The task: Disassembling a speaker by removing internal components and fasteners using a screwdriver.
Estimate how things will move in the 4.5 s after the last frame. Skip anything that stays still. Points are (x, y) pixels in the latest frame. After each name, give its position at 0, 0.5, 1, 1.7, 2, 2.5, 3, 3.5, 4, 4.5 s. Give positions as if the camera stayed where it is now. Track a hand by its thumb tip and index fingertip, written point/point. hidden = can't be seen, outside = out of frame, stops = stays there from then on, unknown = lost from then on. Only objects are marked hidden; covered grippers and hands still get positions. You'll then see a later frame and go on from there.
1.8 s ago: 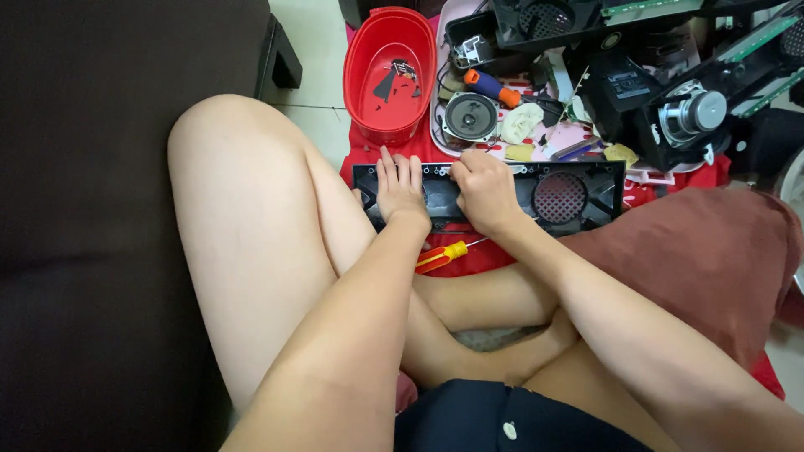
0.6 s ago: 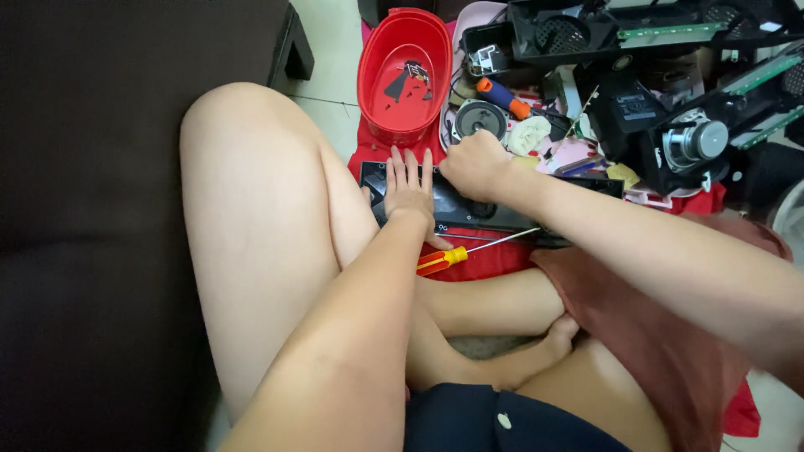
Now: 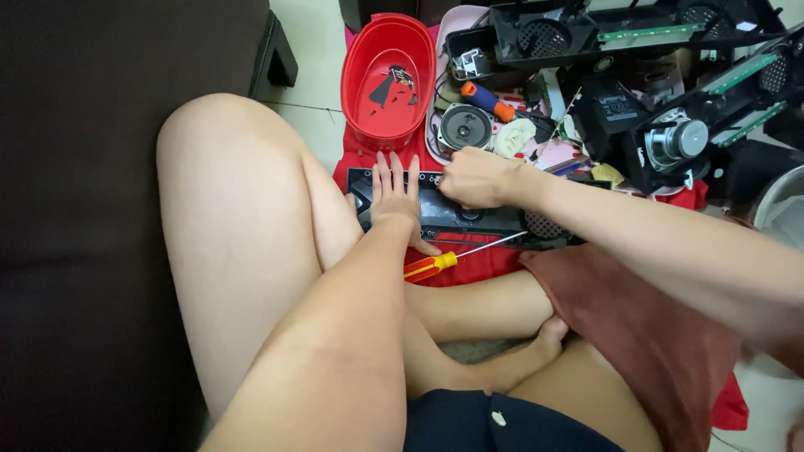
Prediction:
light gray plastic strip: hidden hidden (437, 156) (450, 163) (456, 160) (449, 171) (474, 183) (465, 236) (524, 245) (534, 277)
brown towel: (647, 326) (647, 326) (647, 326) (647, 326) (647, 326) (694, 300) (651, 324) stops
left hand: (425, 219)/(416, 152) (429, 207)/(423, 150) (405, 247)/(407, 155) (468, 156)/(434, 173) (450, 159)/(443, 184) (457, 153)/(434, 176) (464, 217)/(475, 230) (460, 259)/(473, 267) (484, 279)/(498, 261) (479, 287)/(482, 277)
right hand: (459, 192)/(464, 190) (466, 197)/(473, 193) (556, 189)/(575, 219) (607, 278)/(599, 264) (618, 279)/(610, 269) (610, 321)/(609, 309) (671, 431)/(634, 408) (510, 327)/(517, 315) (511, 261)/(537, 235) (548, 268)/(551, 255)

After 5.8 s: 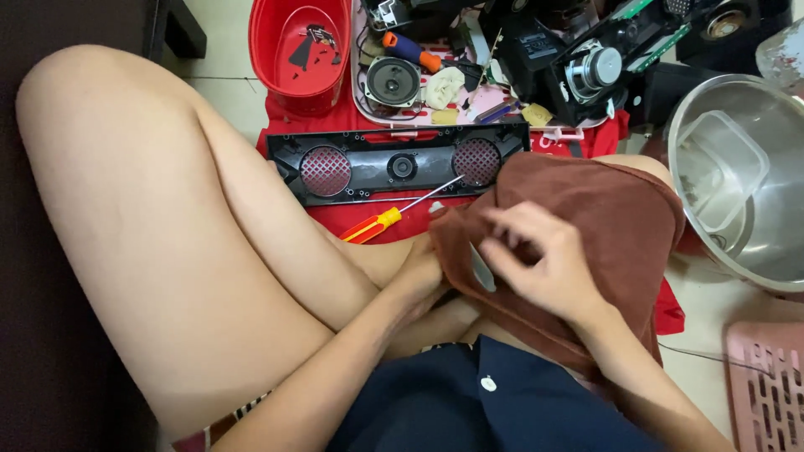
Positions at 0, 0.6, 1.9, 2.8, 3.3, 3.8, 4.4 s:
light gray plastic strip: (480, 266) (481, 263) (475, 268) (488, 268) (511, 226) (484, 227) (480, 117)
brown towel: (590, 245) (588, 249) (578, 247) (583, 249) (593, 244) (588, 245) (554, 261)
left hand: (468, 237)/(481, 241) (475, 253)/(478, 262) (463, 228)/(469, 228) (452, 218)/(458, 225) (451, 218)/(452, 215) (486, 266)/(477, 213) (493, 285)/(483, 219)
right hand: (484, 244)/(482, 213) (486, 227)/(480, 219) (475, 259)/(478, 261) (480, 250)/(493, 264) (508, 210)/(502, 222) (485, 223)/(482, 234) (489, 103)/(495, 119)

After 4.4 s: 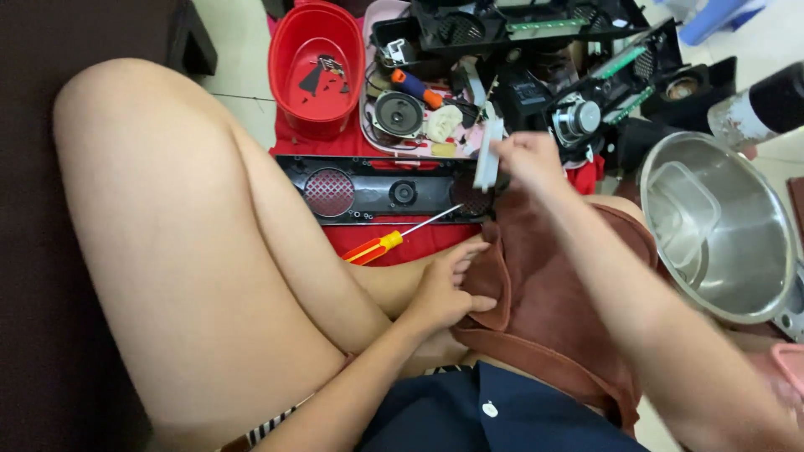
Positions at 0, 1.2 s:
light gray plastic strip: (489, 154) (475, 114)
left hand: (499, 309)/(489, 246) (413, 251)/(399, 244)
right hand: (495, 142)/(500, 157) (493, 215)/(497, 214)

